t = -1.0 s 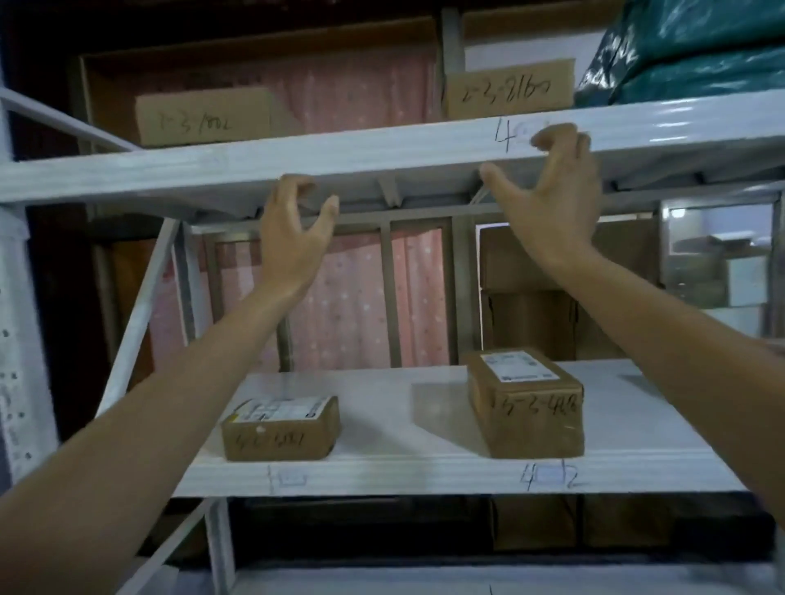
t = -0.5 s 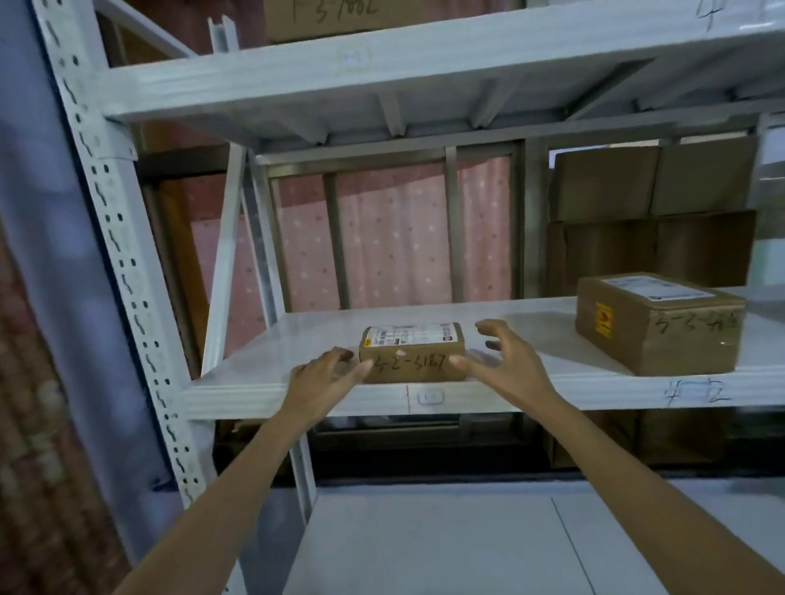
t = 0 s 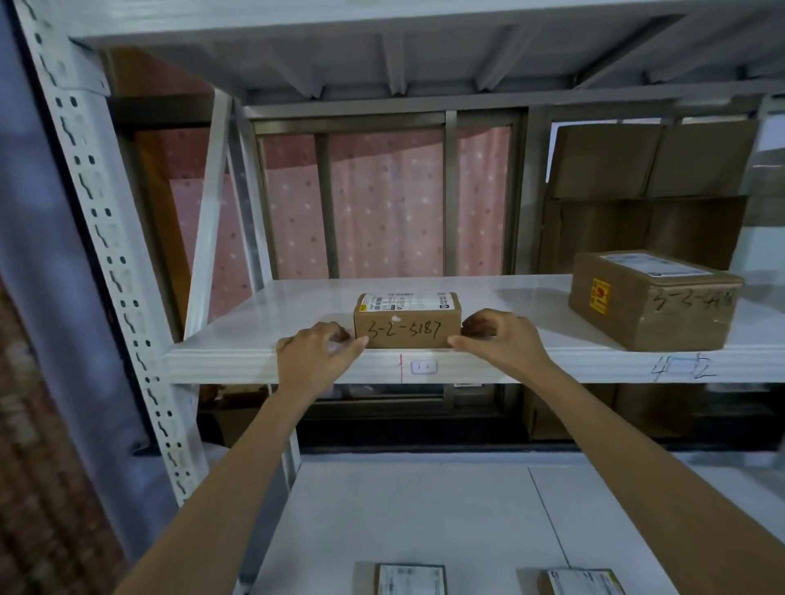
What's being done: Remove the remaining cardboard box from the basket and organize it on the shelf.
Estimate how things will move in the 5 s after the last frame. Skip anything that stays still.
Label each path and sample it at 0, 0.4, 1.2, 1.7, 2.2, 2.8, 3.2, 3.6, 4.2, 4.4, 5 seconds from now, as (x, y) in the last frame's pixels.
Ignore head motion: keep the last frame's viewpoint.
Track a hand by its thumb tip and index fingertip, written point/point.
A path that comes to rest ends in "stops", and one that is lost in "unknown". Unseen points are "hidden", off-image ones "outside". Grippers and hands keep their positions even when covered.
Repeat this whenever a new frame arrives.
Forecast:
flat cardboard box marked 3-2-3187: (407, 321) (407, 319) (384, 318) (384, 318) (384, 318) (384, 318) (384, 318) (384, 318) (384, 318) (384, 318) hidden
cardboard box marked 3-3-4418 with yellow sticker: (655, 301) (655, 301) (656, 302) (644, 300) (643, 298) (635, 298) (635, 298) (635, 298) (635, 298) (635, 298) hidden
left hand: (364, 333)/(347, 341) (363, 335)/(346, 336) (635, 341)/(605, 334) (617, 333)/(593, 325) (614, 333)/(592, 326) outside outside outside outside (774, 523)/(765, 512) outside
right hand: (447, 339)/(462, 329) (453, 340)/(467, 325) (712, 341)/(708, 312) (705, 334)/(701, 315) (708, 338)/(701, 318) outside outside outside outside outside outside

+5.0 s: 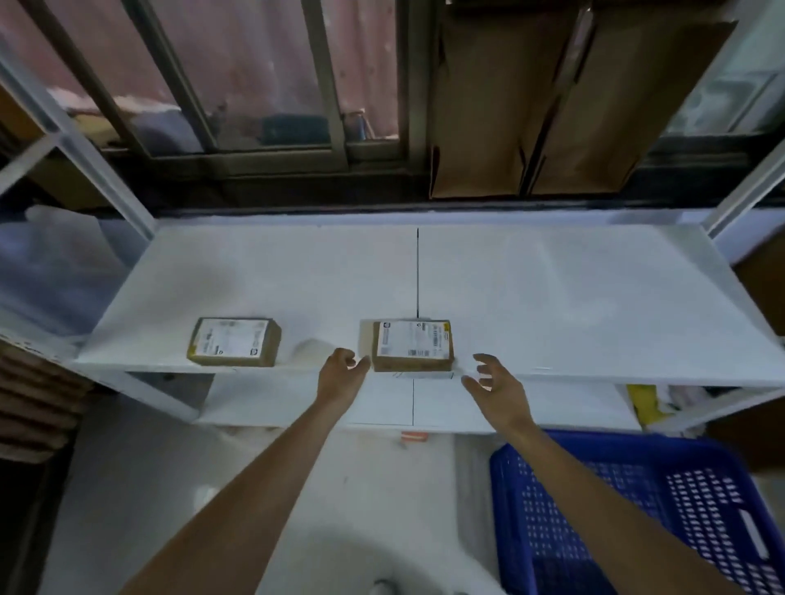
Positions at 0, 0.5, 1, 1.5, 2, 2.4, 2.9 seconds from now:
left hand: (368, 358)/(355, 358) (380, 346)/(376, 340) (380, 341)/(375, 335) (369, 335)/(359, 330) (236, 316)/(234, 311) (202, 335)/(196, 334) (210, 339)/(212, 333)
right hand: (463, 377)/(473, 358) (447, 343)/(451, 322) (447, 339)/(450, 319) (449, 331)/(462, 316) (334, 315)/(339, 297) (262, 341)/(283, 317) (262, 343)/(278, 319)

